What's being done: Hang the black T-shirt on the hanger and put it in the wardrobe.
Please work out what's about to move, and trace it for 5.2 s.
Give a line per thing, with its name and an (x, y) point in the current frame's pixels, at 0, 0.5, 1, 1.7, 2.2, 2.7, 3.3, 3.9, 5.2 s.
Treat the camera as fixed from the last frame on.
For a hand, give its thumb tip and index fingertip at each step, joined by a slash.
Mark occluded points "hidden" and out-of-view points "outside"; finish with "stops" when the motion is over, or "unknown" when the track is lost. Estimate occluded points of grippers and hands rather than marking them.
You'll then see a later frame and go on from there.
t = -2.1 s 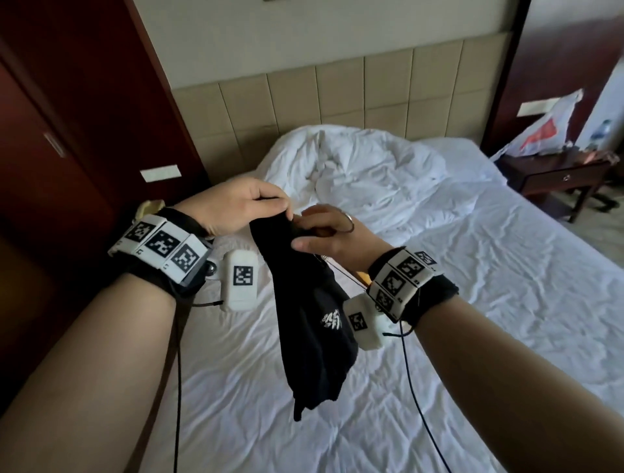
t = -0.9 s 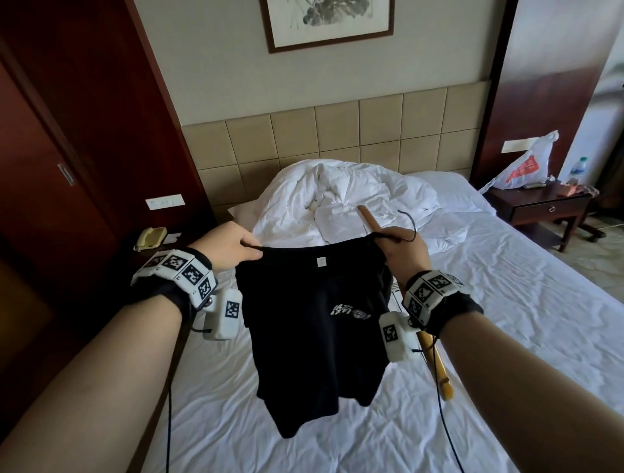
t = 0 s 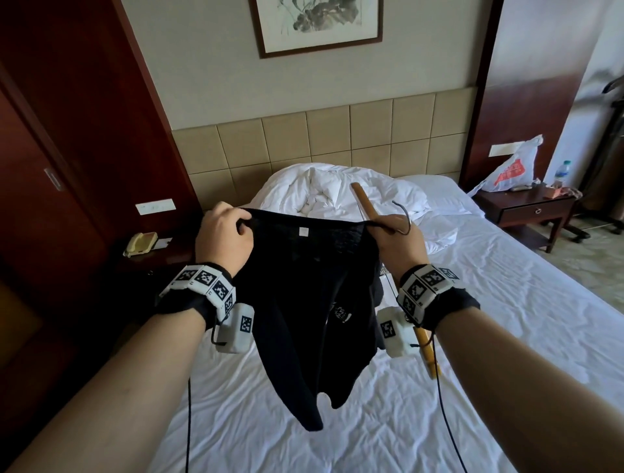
black T-shirt: (310, 307) (306, 300) (311, 302) (304, 316) (298, 321) (293, 308) (290, 293) (304, 312) (308, 363)
wooden hanger with metal clips: (386, 239) (380, 248) (387, 250) (385, 147) (369, 160) (368, 180) (351, 215) (368, 236) (346, 214)
left hand: (236, 227)/(247, 221) (251, 215)/(266, 188) (263, 208)/(266, 177) (273, 227)/(289, 197) (254, 215)/(278, 184) (244, 202)/(265, 170) (215, 203)/(228, 162) (212, 226)/(220, 191) (290, 253)/(283, 247)
right hand: (369, 226)/(363, 227) (369, 246)/(361, 238) (375, 255)/(367, 239) (405, 124)/(406, 97) (393, 128)/(371, 118) (380, 149)/(358, 149) (347, 194)/(336, 195) (352, 221)/(346, 221) (346, 231)/(365, 201)

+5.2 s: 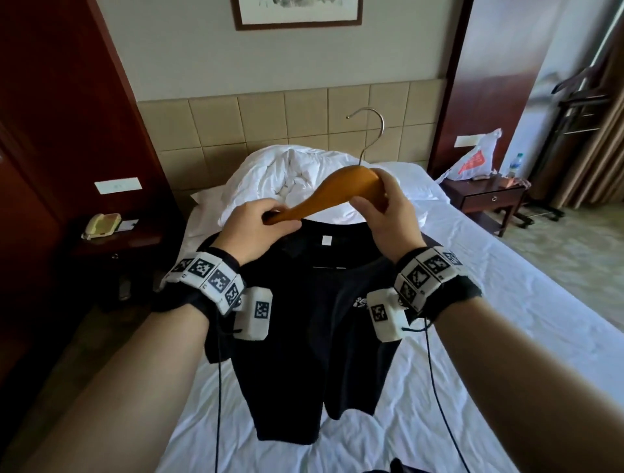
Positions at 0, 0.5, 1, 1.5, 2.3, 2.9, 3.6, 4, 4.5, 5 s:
black T-shirt: (317, 322) (361, 346) (423, 349) (439, 353) (415, 315) (429, 334) (431, 315) (434, 311) (425, 301) (445, 311)
wooden hanger with metal clips: (353, 182) (373, 208) (434, 208) (420, 202) (381, 167) (414, 169) (445, 155) (453, 139) (455, 134) (446, 149)
left hand: (298, 219)/(289, 214) (284, 243)/(285, 265) (394, 236)/(386, 210) (411, 223)/(401, 178) (372, 188)/(354, 146) (384, 187)/(372, 171) (332, 213)/(333, 215) (329, 212)/(317, 207) (326, 215)/(300, 213) (409, 190)/(385, 157)
right hand: (353, 198)/(369, 171) (375, 223)/(394, 182) (438, 225)/(454, 184) (492, 235)/(491, 209) (526, 213)/(510, 209) (441, 197)/(447, 158) (471, 184)/(478, 148) (473, 174)/(486, 130) (476, 168)/(492, 121) (467, 184)/(481, 136)

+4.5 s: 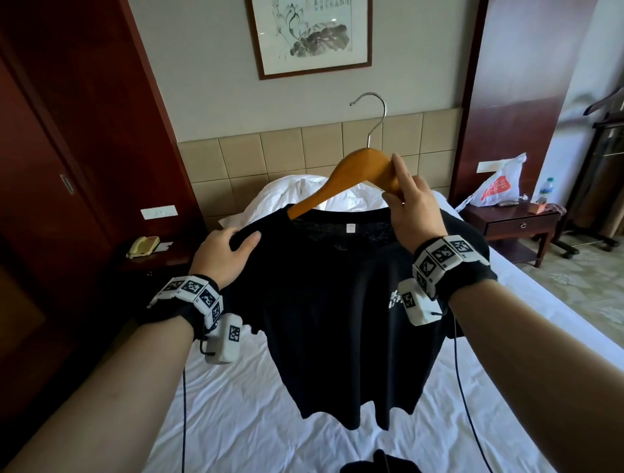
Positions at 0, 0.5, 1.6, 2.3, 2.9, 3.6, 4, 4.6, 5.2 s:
black T-shirt: (343, 312) (348, 319) (145, 438) outside hidden hidden hidden hidden hidden
wooden hanger with metal clips: (367, 165) (348, 178) (44, 333) outside hidden hidden hidden hidden hidden
left hand: (257, 233)/(244, 232) (312, 212)/(296, 186) (70, 356)/(46, 326) outside unknown
right hand: (388, 194)/(397, 153) (372, 208)/(379, 166) (126, 338)/(120, 298) outside unknown

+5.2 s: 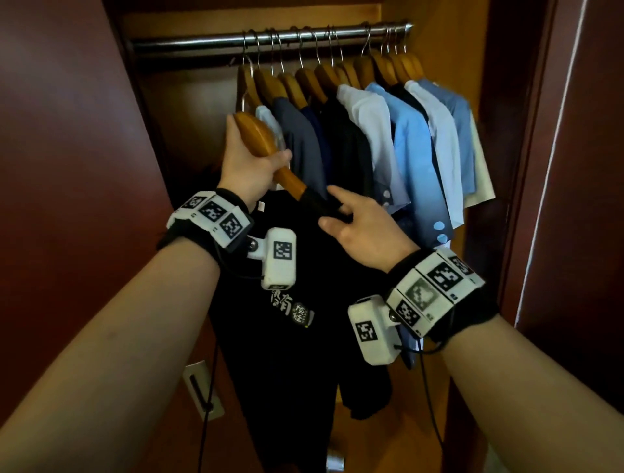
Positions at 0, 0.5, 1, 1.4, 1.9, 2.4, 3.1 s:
black T-shirt: (293, 327) (307, 317) (276, 278) (251, 254) (252, 241) (253, 247) (250, 241)
wooden hanger with metal clips: (253, 135) (242, 113) (210, 85) (211, 71) (217, 71) (218, 81) (211, 79)
left hand: (293, 154)/(226, 116) (270, 134)/(209, 103) (184, 91)/(172, 66) (151, 131)/(116, 87) (150, 132)/(118, 85) (151, 131)/(118, 87) (169, 163)/(142, 117)
right hand: (319, 216)/(325, 182) (311, 209)/(307, 174) (262, 152)/(266, 132) (239, 114)/(251, 104) (235, 96)/(242, 98) (242, 120)/(253, 106) (272, 168)/(283, 155)

